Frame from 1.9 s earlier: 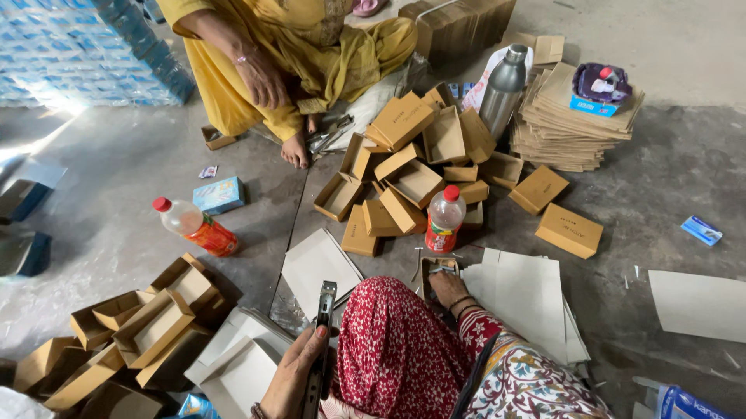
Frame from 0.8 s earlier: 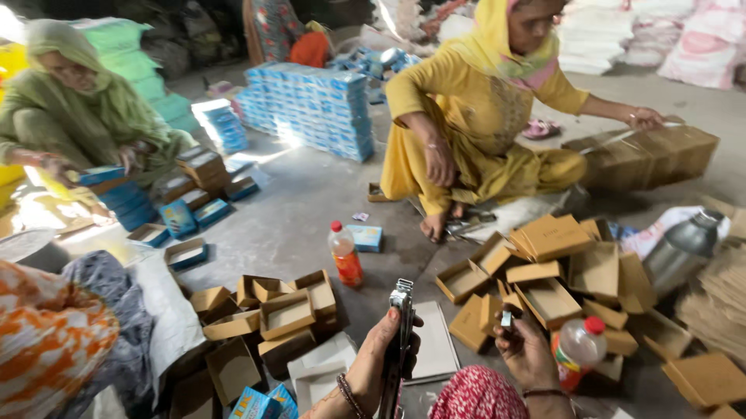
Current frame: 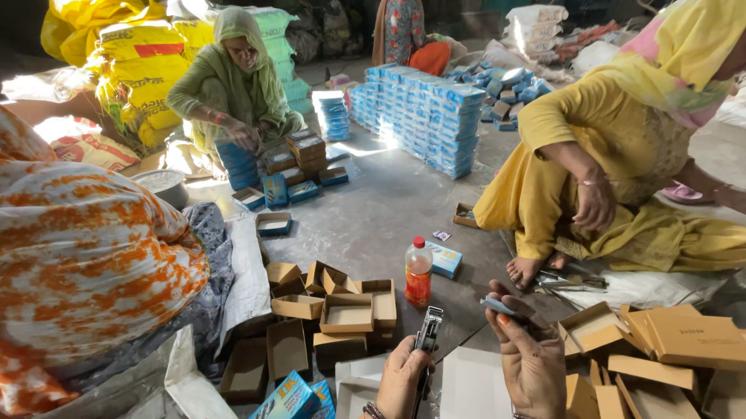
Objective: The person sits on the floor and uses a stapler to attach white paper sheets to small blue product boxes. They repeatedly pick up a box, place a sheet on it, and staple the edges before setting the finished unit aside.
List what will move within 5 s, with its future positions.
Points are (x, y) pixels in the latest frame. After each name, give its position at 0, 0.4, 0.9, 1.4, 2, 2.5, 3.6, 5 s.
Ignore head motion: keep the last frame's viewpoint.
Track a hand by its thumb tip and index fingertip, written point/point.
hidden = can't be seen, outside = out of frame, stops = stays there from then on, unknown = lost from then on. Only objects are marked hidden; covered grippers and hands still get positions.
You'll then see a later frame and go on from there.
metal plier stapler: (423, 349) (421, 347) (419, 349) (421, 348) (421, 348) (416, 343) (420, 349) (439, 376)
strip of staples: (501, 307) (465, 332) (457, 329) (451, 330) (451, 331) hidden hidden hidden
left hand: (423, 352)/(430, 352) (423, 358)/(428, 352) (422, 360)/(423, 348) (424, 360)/(425, 346) (424, 360)/(424, 348) (421, 356)/(422, 344) (421, 362)/(420, 348) (425, 354)/(438, 375)
right hand: (504, 320)/(508, 300) (479, 337)/(477, 325) (467, 341)/(467, 320) (457, 344)/(459, 318) (457, 344)/(458, 317) (436, 343)/(438, 309) (449, 335)/(437, 313) (471, 334)/(484, 300)

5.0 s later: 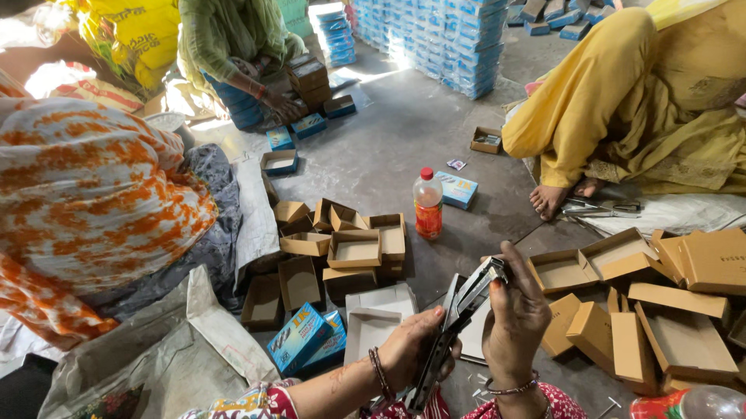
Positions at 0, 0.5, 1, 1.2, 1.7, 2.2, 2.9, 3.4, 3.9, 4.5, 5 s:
metal plier stapler: (452, 328) (361, 268) (422, 340) (425, 327) (379, 301) (449, 291) (429, 311) (433, 304) (442, 305) (393, 395) (386, 399)
blue and white card box blank: (373, 338) (373, 338) (373, 338) (373, 338) (373, 338) (367, 343) (377, 333) (381, 329) (373, 308) (344, 301) (353, 309)
left hand: (438, 305)/(452, 326) (339, 240)/(374, 256) (435, 309)/(445, 313) (431, 310)/(440, 316) (354, 264)/(381, 270) (378, 306)/(372, 286) (372, 303)/(371, 293) (360, 299)/(375, 295) (343, 292)/(368, 278) (342, 341)/(354, 312) (344, 338)/(362, 324)
right hand: (489, 286)/(506, 249) (391, 348)/(419, 277) (448, 300)/(443, 278) (451, 302)/(449, 271) (377, 328)/(398, 290) (438, 305)/(436, 295) (414, 328)/(412, 329) (422, 323)/(415, 314) (439, 330)/(421, 313) outside/(403, 413) outside/(401, 418)

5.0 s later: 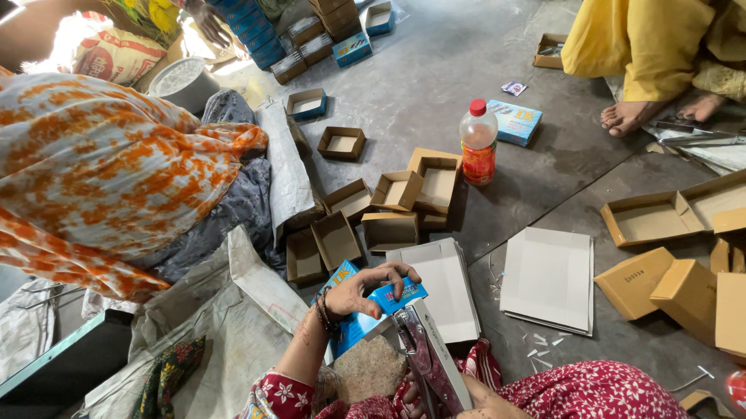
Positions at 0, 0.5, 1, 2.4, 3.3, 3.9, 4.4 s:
metal plier stapler: (429, 358) (426, 360) (421, 352) hidden hidden hidden (436, 302)
blue and white card box blank: (373, 310) (375, 312) (373, 314) (436, 319) (425, 344) (424, 352) (389, 314)
left hand: (374, 320)/(395, 298) (384, 330)/(402, 306) (382, 325)/(411, 294) (416, 294)/(420, 254) (408, 279)/(411, 275) (409, 287)/(441, 305) (347, 264)/(388, 261)
right hand: (471, 410)/(445, 375) (458, 412)/(442, 379) (425, 399)/(425, 367) (470, 284)/(479, 247) (448, 291)/(446, 283) (433, 299)/(436, 292) (440, 340)/(455, 291)

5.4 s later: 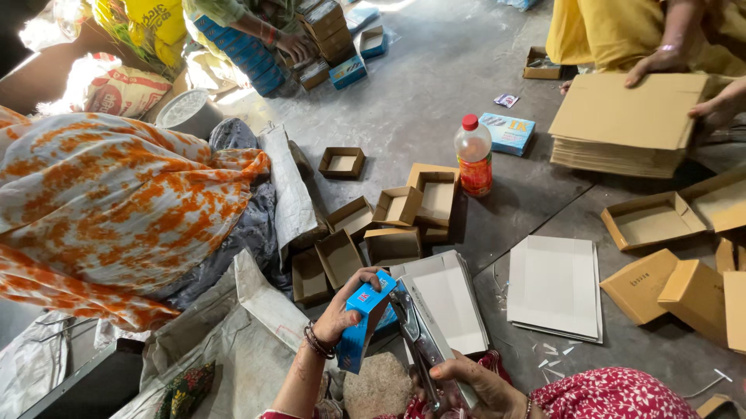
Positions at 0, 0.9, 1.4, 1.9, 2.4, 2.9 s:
metal plier stapler: (425, 343) (417, 347) (408, 354) (452, 319) (454, 301) (456, 298)
blue and white card box blank: (366, 319) (364, 329) (365, 328) (360, 315) (325, 270) (325, 270)
blue and white card box blank: (441, 303) (441, 303) (441, 303) (441, 303) (428, 306) (422, 312)
left hand: (353, 320)/(378, 288) (368, 330)/(389, 292) (367, 329)/(394, 295) (384, 314)/(375, 287) (436, 340)/(424, 307) (412, 300)/(403, 293)
right hand: (435, 366)/(412, 363) (430, 395)/(402, 371) (418, 402)/(407, 376) (433, 343)/(438, 329) (446, 331)/(475, 310) (447, 336)/(476, 313)

